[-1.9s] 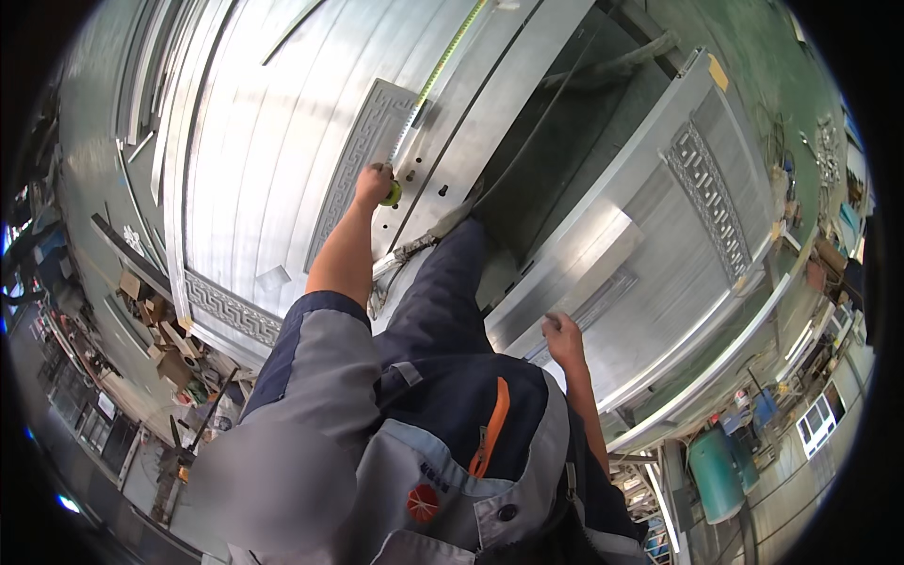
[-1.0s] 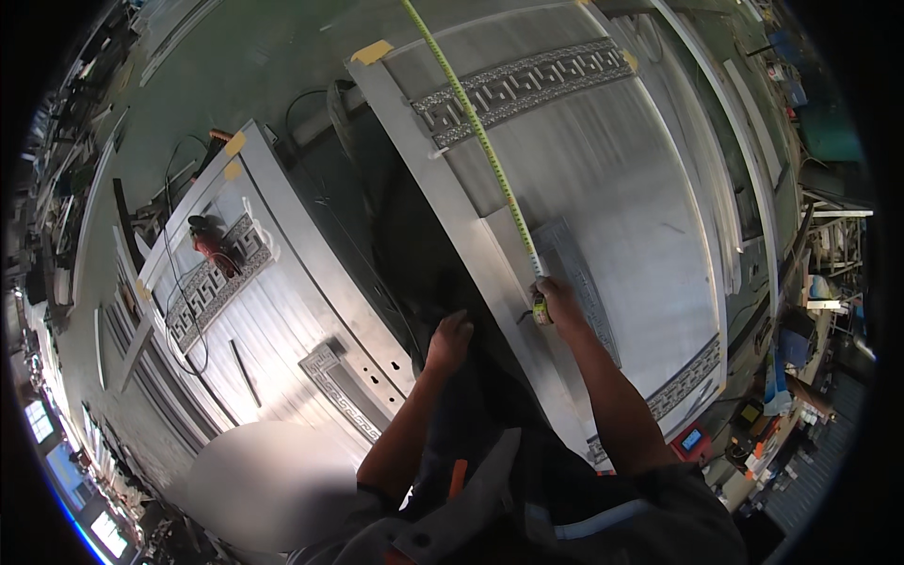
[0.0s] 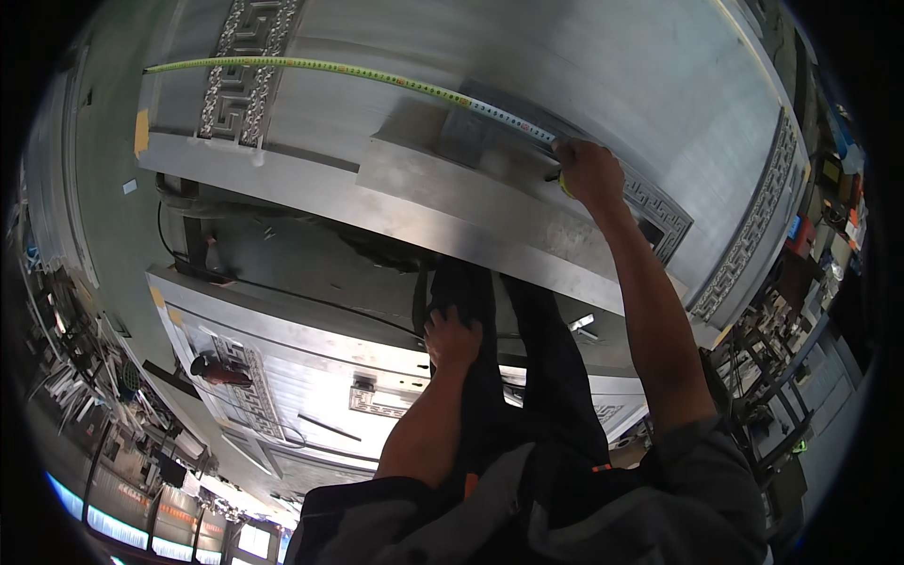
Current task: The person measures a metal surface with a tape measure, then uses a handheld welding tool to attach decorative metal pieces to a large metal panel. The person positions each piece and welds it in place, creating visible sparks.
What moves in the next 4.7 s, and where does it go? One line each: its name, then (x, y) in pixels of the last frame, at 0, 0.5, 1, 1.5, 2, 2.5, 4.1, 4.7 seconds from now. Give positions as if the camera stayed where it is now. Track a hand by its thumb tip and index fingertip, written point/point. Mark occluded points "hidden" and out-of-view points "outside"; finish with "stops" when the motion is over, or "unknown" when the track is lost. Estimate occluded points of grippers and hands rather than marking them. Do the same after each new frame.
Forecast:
yellow-green tape measure: (568, 181) (564, 183) (566, 182) (565, 183) (564, 186) (566, 188) (351, 96) (351, 96)
silver handheld laser welding gun with cable: (475, 419) (475, 419) (475, 419) (475, 419) (475, 419) (475, 419) (475, 419) (517, 389)
left hand: (474, 323)/(451, 307) (472, 321)/(447, 305) (470, 320)/(445, 305) (469, 321)/(447, 306) (470, 319)/(446, 303) (472, 318)/(448, 302) (506, 297)/(487, 292) (515, 357)/(513, 343)
right hand: (558, 143)/(566, 154) (555, 142)/(566, 157) (556, 144)/(566, 157) (557, 144)/(564, 156) (556, 147)/(566, 159) (558, 148)/(568, 159) (390, 56)/(394, 25) (477, 217)/(465, 193)

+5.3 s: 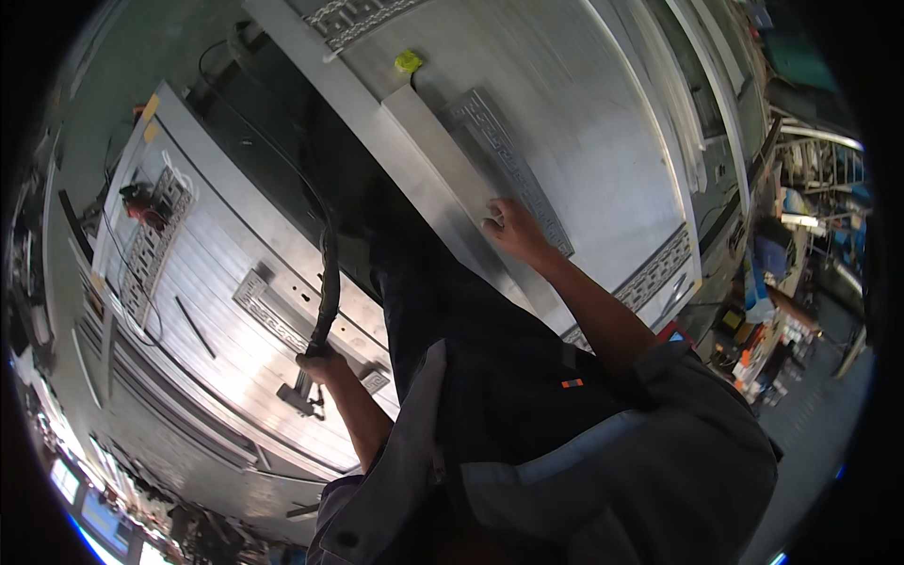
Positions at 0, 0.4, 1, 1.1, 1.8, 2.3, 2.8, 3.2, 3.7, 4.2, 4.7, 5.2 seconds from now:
silver handheld laser welding gun with cable: (304, 384) (288, 186) (840, 327) hidden outside outside (255, 60) (262, 86) (312, 150) (296, 203) (490, 246) (696, 357)
left hand: (297, 344)/(308, 344) (341, 226)/(291, 197) (587, 287)/(588, 179) (552, 228)/(531, 159) unknown
right hand: (484, 223)/(491, 206) (445, 276)/(445, 192) (762, 263)/(720, 185) (799, 222)/(722, 93) (287, 92)/(302, 81) (272, 135)/(282, 126) (275, 101)/(271, 110) (277, 93)/(273, 95) (312, 172)/(302, 173) (270, 201)/(252, 203) (445, 243)/(440, 237) (673, 376)/(670, 336)

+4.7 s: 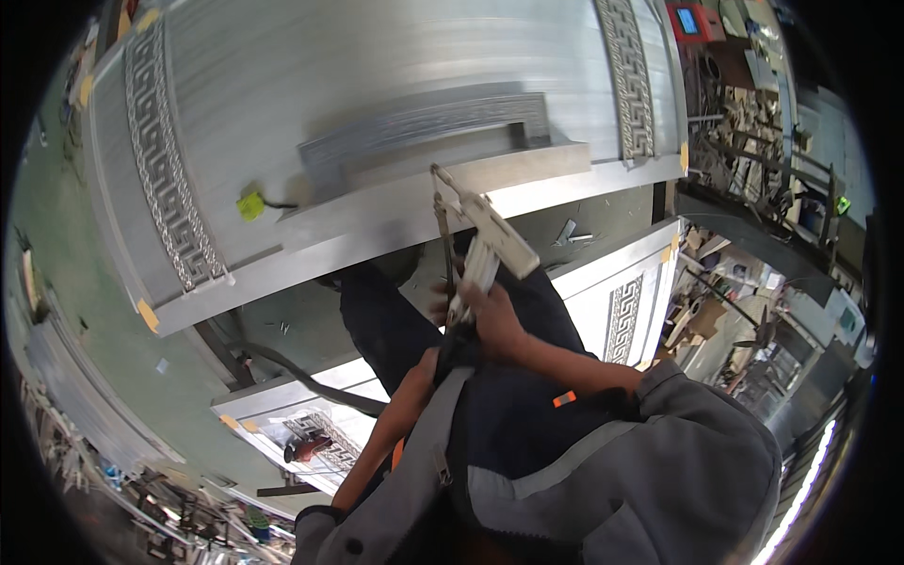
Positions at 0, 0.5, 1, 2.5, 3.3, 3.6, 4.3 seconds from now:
silver handheld laser welding gun with cable: (487, 247) (745, 136) (808, 96) (357, 77) (347, 86) (345, 89) (355, 83)
left hand: (451, 384)/(448, 354) (704, 293)/(691, 216) (467, 159)/(445, 134) (449, 128)/(434, 134) stops
right hand: (460, 283)/(452, 269) (759, 142)/(720, 106) (789, 66)/(745, 50) (361, 54)/(382, 90) (355, 72)/(377, 100) (354, 74)/(377, 101) (360, 70)/(390, 99)

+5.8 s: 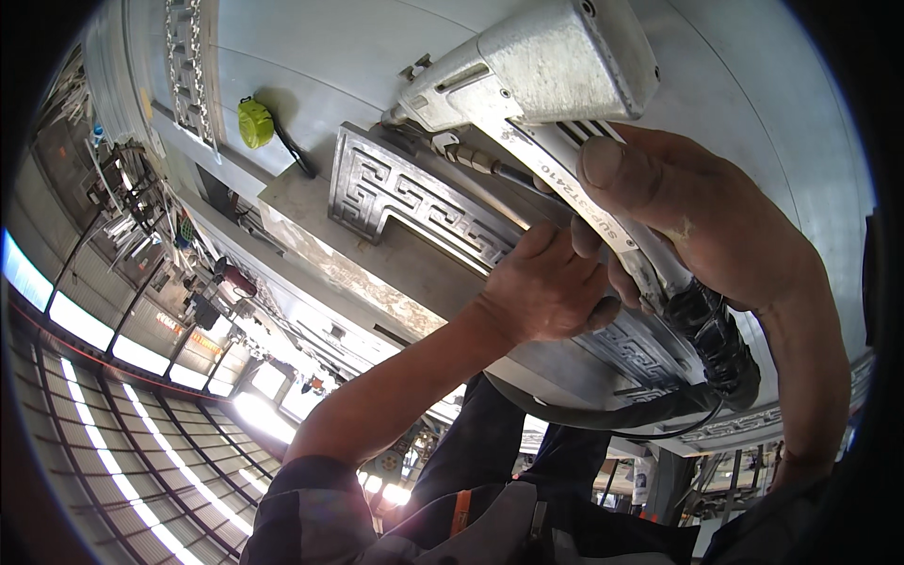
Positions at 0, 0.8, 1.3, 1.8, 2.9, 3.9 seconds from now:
silver handheld laser welding gun with cable: (544, 110) (559, 127) (575, 143) (664, 156) (757, 426) (738, 413)
left hand: (603, 301)/(592, 271) (604, 301)/(589, 276) (603, 302)/(587, 279) (598, 296)/(576, 280) (567, 276)/(518, 232) (558, 280)/(502, 242)
right hand: (571, 164)/(573, 168) (588, 181)/(579, 191) (633, 196)/(580, 239) (729, 213)/(665, 205) (754, 464)/(742, 435) (738, 456)/(742, 421)

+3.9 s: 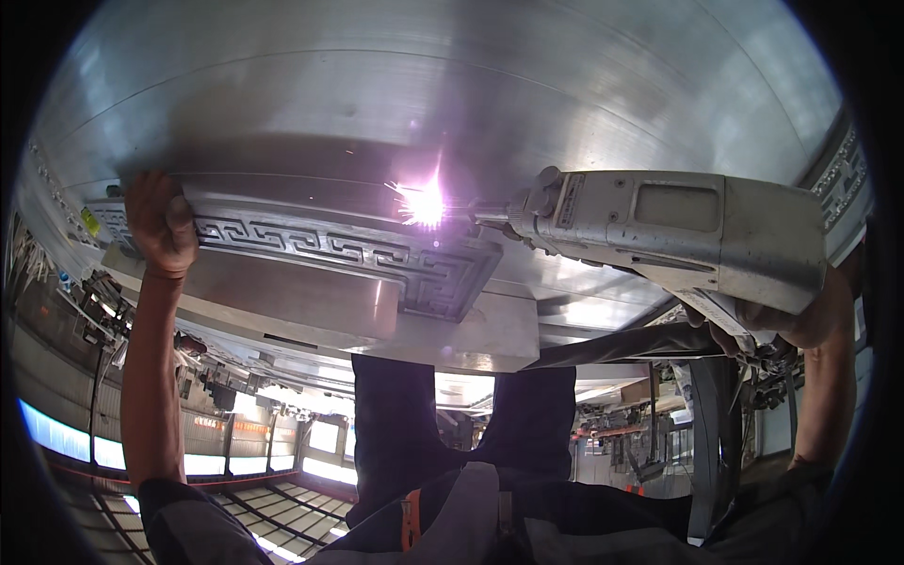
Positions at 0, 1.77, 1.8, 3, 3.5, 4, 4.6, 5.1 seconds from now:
silver handheld laser welding gun with cable: (692, 247) (687, 261) (685, 261) (687, 266) (693, 273) (714, 273) (646, 390) (533, 345)
left hand: (182, 200)/(174, 200) (183, 204)/(169, 200) (182, 205)/(168, 200) (174, 198)/(169, 195) (167, 201)/(163, 185) (160, 190)/(159, 181) (173, 163)/(163, 133) (391, 227)/(336, 115)
right hand: (727, 329)/(715, 262) (720, 359)/(702, 279) (716, 367)/(699, 275) (718, 358)/(742, 279) (723, 376)/(754, 274) (754, 368)/(731, 280) (622, 439)/(598, 412) (531, 380)/(501, 373)

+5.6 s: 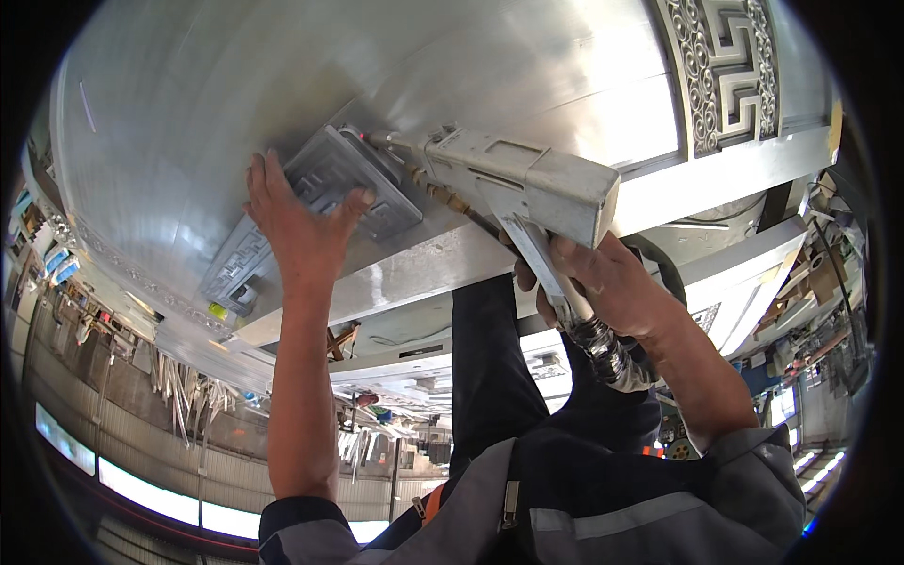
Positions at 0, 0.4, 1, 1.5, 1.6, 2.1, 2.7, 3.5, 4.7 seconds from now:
silver handheld laser welding gun with cable: (520, 198) (518, 210) (524, 216) (545, 208) (591, 203) (706, 196) (258, 379) (212, 376) (229, 310)
right hand: (543, 238)/(516, 255) (537, 253)/(512, 264) (546, 253)/(518, 255) (573, 249)/(550, 259) (613, 255)/(576, 261) (743, 328)/(611, 275) (282, 426)/(289, 346) (250, 288)/(196, 273) (266, 273)/(216, 239)

